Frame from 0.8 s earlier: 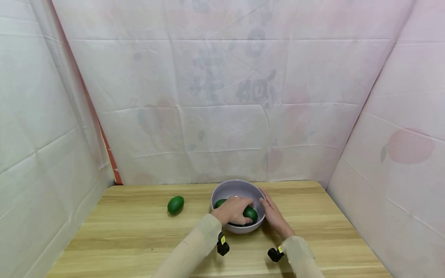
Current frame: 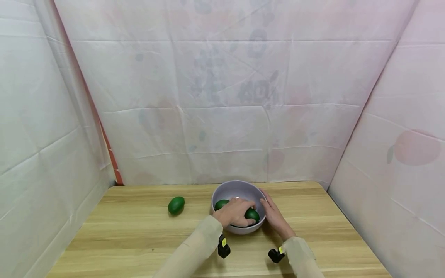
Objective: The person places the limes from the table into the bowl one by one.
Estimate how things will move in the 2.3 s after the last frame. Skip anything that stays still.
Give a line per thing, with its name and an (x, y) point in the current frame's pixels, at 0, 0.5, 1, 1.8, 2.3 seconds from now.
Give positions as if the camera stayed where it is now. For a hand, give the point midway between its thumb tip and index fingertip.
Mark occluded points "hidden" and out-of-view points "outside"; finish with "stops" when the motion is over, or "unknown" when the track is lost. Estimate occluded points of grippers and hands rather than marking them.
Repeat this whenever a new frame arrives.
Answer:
left hand: (263, 218) (263, 210) (255, 197) (225, 188) (210, 189)

